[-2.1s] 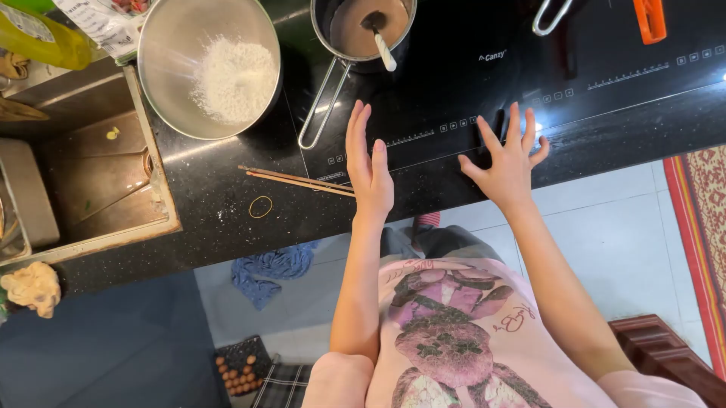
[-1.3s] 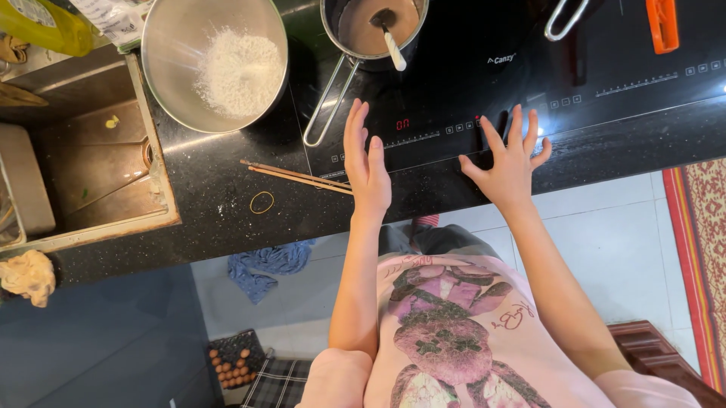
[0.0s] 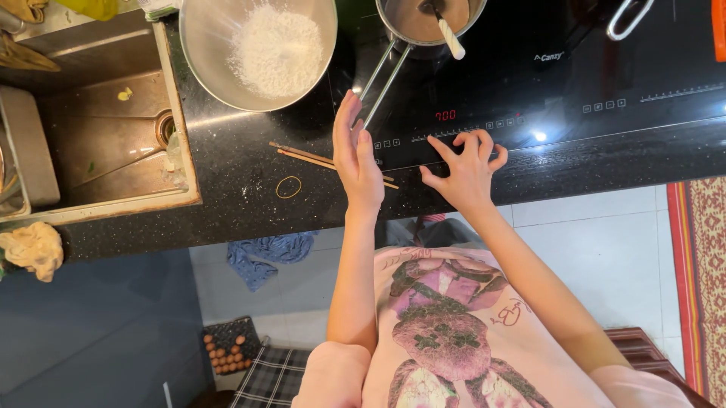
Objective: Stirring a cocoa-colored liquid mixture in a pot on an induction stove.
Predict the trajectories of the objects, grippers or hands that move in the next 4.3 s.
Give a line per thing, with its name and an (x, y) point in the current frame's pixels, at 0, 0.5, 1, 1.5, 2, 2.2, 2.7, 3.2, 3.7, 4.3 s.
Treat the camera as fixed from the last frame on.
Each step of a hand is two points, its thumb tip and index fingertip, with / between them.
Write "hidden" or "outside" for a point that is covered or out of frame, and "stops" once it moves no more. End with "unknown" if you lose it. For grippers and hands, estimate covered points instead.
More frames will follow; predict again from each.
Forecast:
metal spoon with white handle: (442, 24) (442, 24) (442, 24) (425, 2) outside outside outside outside outside outside
small steel saucepan with wire handle: (431, 5) (431, 5) (431, 5) (431, 5) outside outside outside outside outside outside
left hand: (363, 130)/(351, 98) (369, 133)/(356, 103) (381, 133)/(357, 107) (396, 124)/(359, 90) (387, 105)/(372, 90) (383, 100)/(366, 83) (386, 97)/(369, 76) (380, 98)/(363, 76) (397, 82)/(376, 71) (396, 81)/(380, 65)
right hand: (422, 169)/(432, 143) (423, 175)/(432, 141) (431, 167)/(444, 126) (459, 66)/(462, 45) outside (445, 6)/outside outside outside outside outside

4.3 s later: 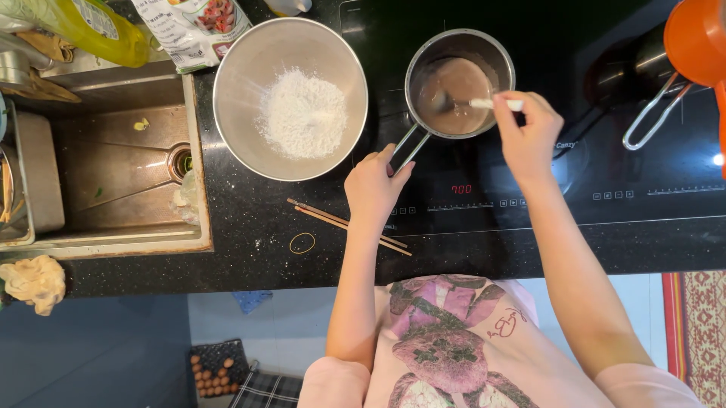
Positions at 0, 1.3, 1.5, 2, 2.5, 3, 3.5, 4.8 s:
metal spoon with white handle: (473, 103) (447, 103) (458, 77) (490, 104) (505, 91) (497, 88) (503, 92) (496, 101)
right hand: (498, 98)/(501, 97) (474, 123)/(465, 113) (484, 102)/(471, 91) (513, 83)/(516, 88) (562, 83)/(549, 86) (527, 109)/(531, 107) (536, 109)/(536, 106) (522, 124)/(522, 120)

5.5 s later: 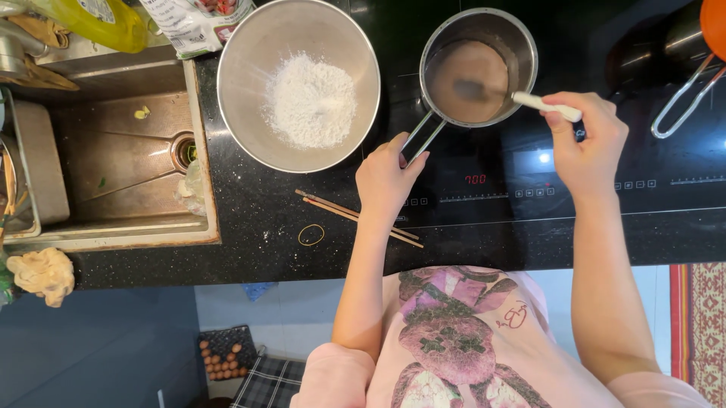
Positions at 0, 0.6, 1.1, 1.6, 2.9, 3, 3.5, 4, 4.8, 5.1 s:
metal spoon with white handle: (516, 97) (521, 96) (532, 84) (531, 87) (531, 96) (522, 106) (536, 94) (544, 93) stops
right hand: (548, 112)/(548, 105) (560, 100)/(560, 94) (562, 105)/(562, 98) (574, 109)/(573, 96) (566, 114)/(563, 105) (562, 114)/(556, 109) (574, 114)/(569, 108) (583, 114)/(581, 104) stops

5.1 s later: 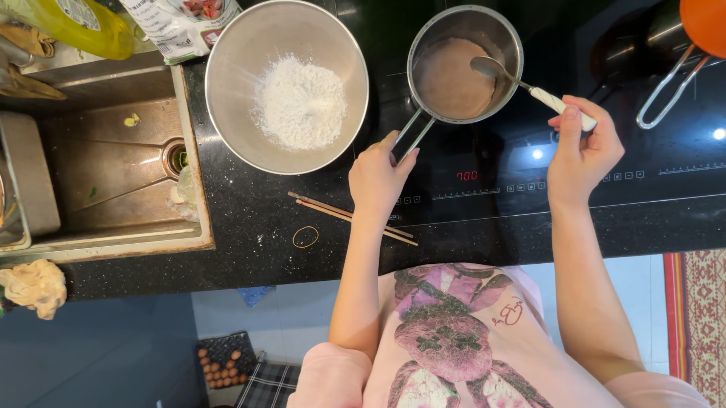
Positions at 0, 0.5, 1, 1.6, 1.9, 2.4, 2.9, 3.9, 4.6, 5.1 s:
metal spoon with white handle: (531, 90) (535, 90) (535, 89) (534, 89) (533, 90) (508, 71) (482, 93) (505, 54) (506, 68) (500, 76)
left hand: (416, 153)/(398, 132) (415, 153)/(397, 132) (414, 154)/(397, 132) (415, 154)/(397, 131) (415, 154)/(397, 132) (414, 154)/(397, 134) (416, 154)/(398, 132) (415, 152)/(397, 130) (409, 146)/(395, 131) (403, 137)/(388, 113)
right hand: (571, 109)/(568, 100) (575, 108)/(571, 99) (575, 108)/(570, 99) (572, 108)/(569, 99) (571, 110)/(568, 101) (533, 80)/(533, 77) (511, 87)/(514, 83) (537, 48)/(541, 52) (533, 49)/(536, 50) (518, 73)/(527, 64)

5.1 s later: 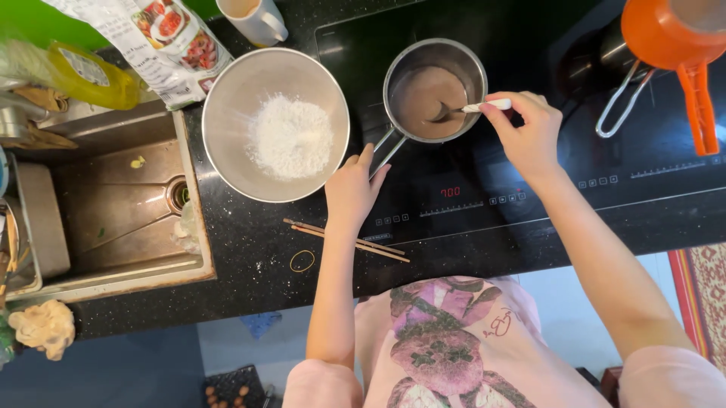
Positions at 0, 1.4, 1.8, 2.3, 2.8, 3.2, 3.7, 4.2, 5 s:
metal spoon with white handle: (467, 109) (454, 118) (460, 92) (467, 116) (444, 91) (458, 120) (447, 87) (437, 126) (477, 113)
left hand: (386, 168)/(370, 146) (384, 169)/(367, 147) (386, 169)/(367, 147) (386, 171)/(368, 148) (386, 171)/(368, 148) (386, 172)/(368, 148) (387, 173)/(369, 150) (387, 173)/(369, 149) (389, 182)/(370, 164)
right hand: (483, 105)/(491, 97) (467, 107)/(472, 102) (480, 91)/(481, 87) (481, 99)/(488, 104) (459, 96)/(461, 86) (471, 107)/(477, 107) (456, 100)/(454, 87) (461, 139)/(451, 130) (497, 122)/(497, 117)

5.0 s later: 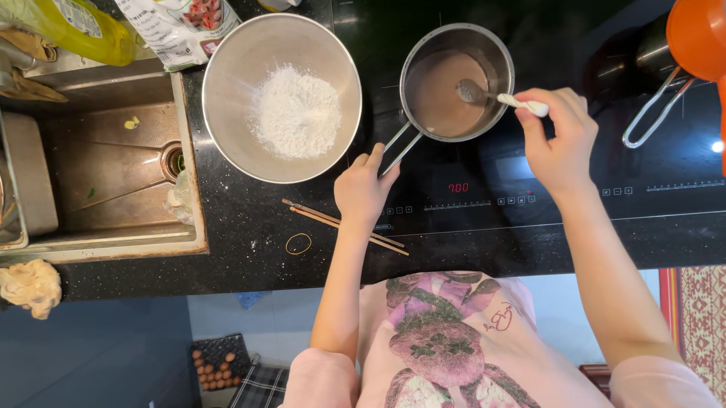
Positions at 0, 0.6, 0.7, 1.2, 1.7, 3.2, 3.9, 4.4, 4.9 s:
metal spoon with white handle: (501, 97) (510, 110) (509, 110) (505, 97) (472, 78) (487, 106) (484, 103) (486, 85) (498, 87)
right hand: (521, 110)/(523, 103) (523, 126)/(530, 122) (523, 126)/(530, 122) (526, 115)/(527, 108) (489, 88)/(493, 76) (513, 87)/(513, 87) (513, 88)/(509, 89) (509, 89)/(512, 79) (521, 97)/(521, 86)

